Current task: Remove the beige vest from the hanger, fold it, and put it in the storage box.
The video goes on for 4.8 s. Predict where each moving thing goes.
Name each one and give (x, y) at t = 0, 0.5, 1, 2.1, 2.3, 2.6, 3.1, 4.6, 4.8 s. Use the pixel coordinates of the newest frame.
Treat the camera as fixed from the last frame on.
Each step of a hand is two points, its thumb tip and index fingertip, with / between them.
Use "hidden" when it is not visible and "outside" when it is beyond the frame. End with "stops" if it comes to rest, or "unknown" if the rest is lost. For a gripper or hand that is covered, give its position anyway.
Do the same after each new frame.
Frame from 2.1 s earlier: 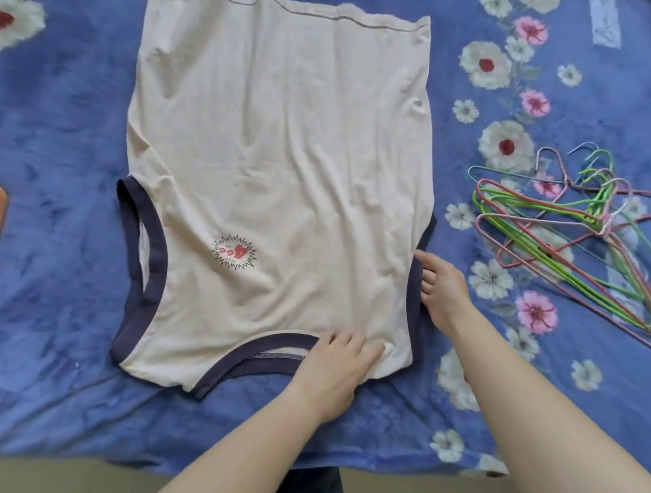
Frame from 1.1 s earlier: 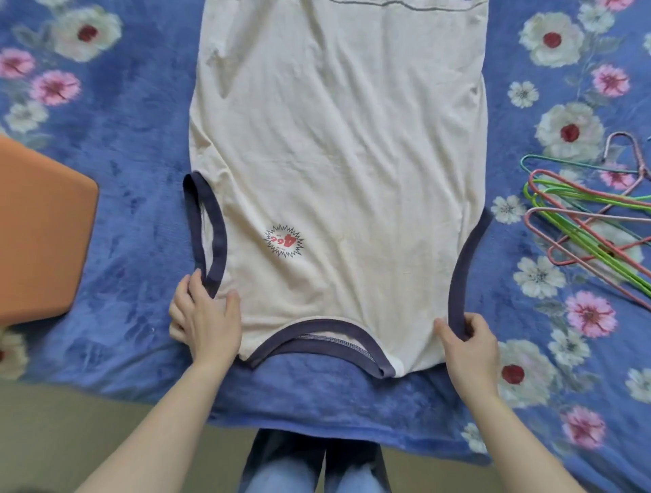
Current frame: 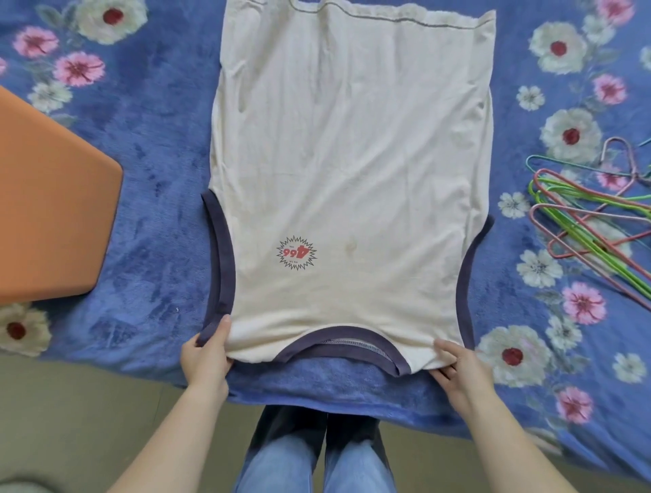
beige vest with navy trim: (349, 183) (348, 199) (354, 130) (352, 109) (352, 110) (348, 142) (335, 261) (331, 265) (328, 261)
left hand: (230, 317)/(223, 327) (222, 316)/(210, 324) (230, 62)/(229, 58) (230, 114)/(194, 103) (233, 140)/(216, 147) (185, 164)/(191, 185) (194, 340)/(167, 333) (273, 163)/(265, 162) (265, 154)/(260, 162)
right hand: (431, 345)/(437, 338) (458, 354)/(458, 352) (515, 112)/(504, 110) (461, 129)/(494, 128) (463, 174)/(489, 176) (493, 207)/(500, 212) (472, 341)/(485, 327) (408, 185)/(419, 173) (415, 176)/(416, 178)

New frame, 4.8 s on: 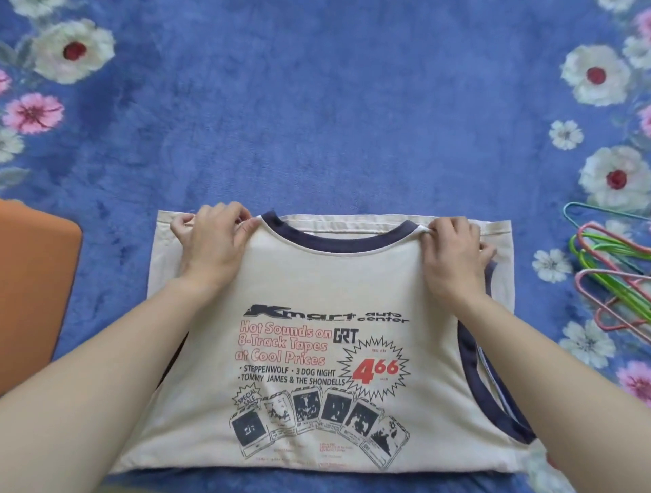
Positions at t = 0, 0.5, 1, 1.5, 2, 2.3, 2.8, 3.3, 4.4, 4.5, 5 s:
beige vest with navy trim: (328, 341) (334, 335) (312, 333) (314, 330) (258, 345) (255, 332) (238, 330) (251, 325) (255, 327) (257, 327) (258, 318)
left hand: (251, 212)/(246, 219) (292, 265)/(285, 230) (454, 402)/(445, 353) (500, 463)/(474, 400) (249, 485)/(253, 420) (154, 486)/(152, 441) (121, 428)/(110, 413) (133, 395)/(137, 395) (135, 335)/(130, 356) (162, 344)/(146, 355) (137, 331)/(134, 333)
right hand: (431, 232)/(431, 232) (400, 263)/(411, 225) (509, 267)/(520, 266) (476, 277)/(497, 279) (287, 231)/(300, 219) (126, 267)/(157, 246) (195, 355)/(186, 305) (312, 385)/(331, 371) (323, 312)/(323, 325) (319, 306)/(323, 323) (331, 284)/(334, 305)

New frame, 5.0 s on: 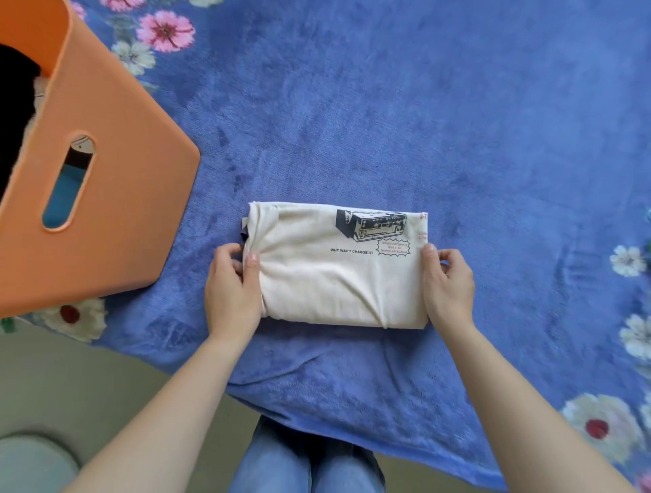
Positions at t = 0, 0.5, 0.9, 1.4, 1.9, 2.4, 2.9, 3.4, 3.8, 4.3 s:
beige vest with navy trim: (338, 265) (337, 264) (336, 264) (332, 269) (340, 270) (329, 264) (330, 264) (329, 263) (333, 263) (287, 387)
left hand: (251, 252)/(245, 254) (268, 311)/(256, 310) (245, 304)/(247, 299) (239, 325)/(241, 312) (258, 201)/(255, 227) (227, 183)/(234, 205) (295, 239)/(282, 205) (299, 224)/(289, 199) (265, 279)/(260, 284) outside/(202, 426)
right hand: (431, 241)/(426, 262) (419, 324)/(415, 326) (424, 310)/(415, 315) (422, 308)/(412, 316) (413, 208)/(420, 237) (423, 201)/(424, 214) (385, 251)/(398, 221) (377, 325)/(362, 336) (364, 283)/(365, 271) (407, 330)/(384, 303)

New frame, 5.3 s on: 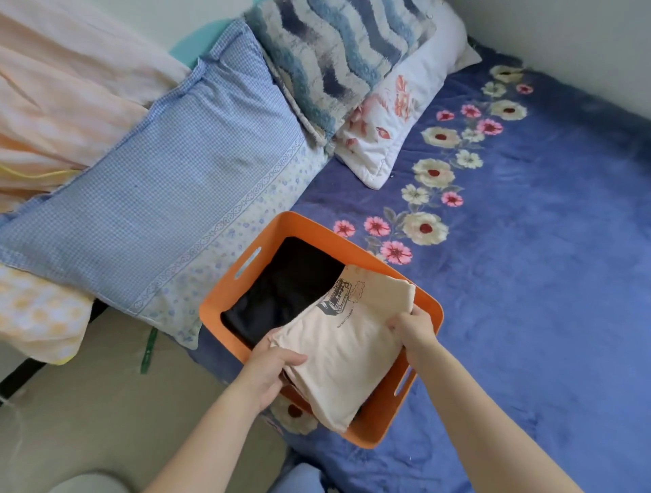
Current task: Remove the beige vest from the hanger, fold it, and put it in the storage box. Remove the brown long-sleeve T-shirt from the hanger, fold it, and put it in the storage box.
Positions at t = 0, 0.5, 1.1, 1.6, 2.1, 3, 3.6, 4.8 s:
beige vest with navy trim: (346, 341) (353, 336) (352, 331) (353, 339) (368, 336) stops
left hand: (304, 364)/(300, 336) (334, 363)/(330, 324) (365, 404)/(329, 336) (358, 411)/(336, 342) (426, 402)/(423, 372) unknown
right hand: (394, 326)/(385, 313) (376, 332)/(377, 294) (379, 322)/(389, 305) (380, 331)/(385, 304) (513, 444)/(514, 405) unknown

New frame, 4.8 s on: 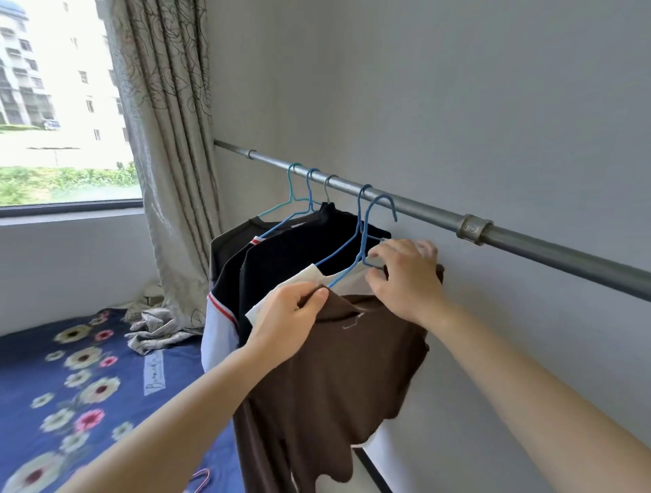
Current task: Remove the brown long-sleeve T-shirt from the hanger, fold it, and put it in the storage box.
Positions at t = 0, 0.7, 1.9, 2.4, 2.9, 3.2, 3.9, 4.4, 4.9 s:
brown long-sleeve T-shirt: (336, 376) outside outside outside outside outside outside outside outside
blue wire hanger: (361, 262) (77, 316) outside outside outside outside stops
left hand: (324, 286)/(335, 305) outside outside outside outside outside unknown
right hand: (372, 266)/(368, 260) outside/(8, 340) outside outside outside outside unknown

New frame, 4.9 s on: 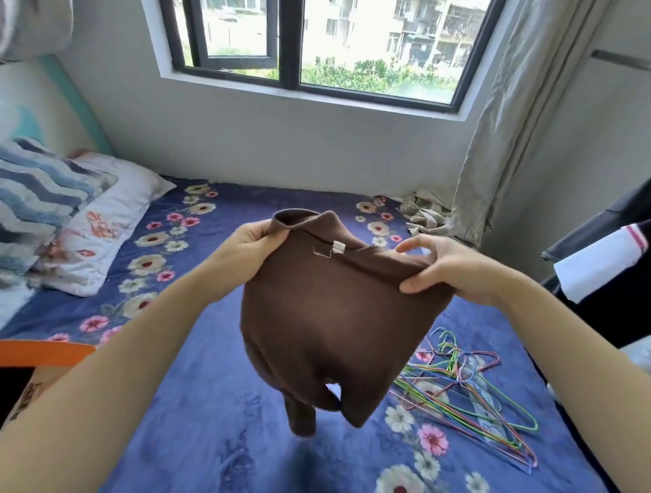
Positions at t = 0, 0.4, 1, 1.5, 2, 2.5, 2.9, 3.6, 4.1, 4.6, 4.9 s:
brown long-sleeve T-shirt: (331, 315) (317, 328) (327, 217) (300, 314) (294, 372) (295, 382) (298, 397) (293, 391) (303, 377) (308, 378) (291, 397)
left hand: (290, 228)/(309, 232) (250, 272)/(249, 265) (224, 180)/(234, 172) (208, 352)/(222, 325) (184, 486)/(202, 448) (236, 467)/(233, 485) outside (340, 440)/(344, 423) (382, 372)/(373, 380) (345, 348)/(351, 329) (289, 369)/(286, 363)
right hand: (405, 296)/(392, 259) (413, 282)/(407, 274) (418, 203)/(421, 202) (384, 344)/(377, 335) (380, 454)/(381, 453) (331, 465)/(344, 482) (332, 489)/outside (374, 386)/(375, 390) (377, 405)/(370, 392) (373, 424)/(369, 418) (364, 451)/(356, 436)

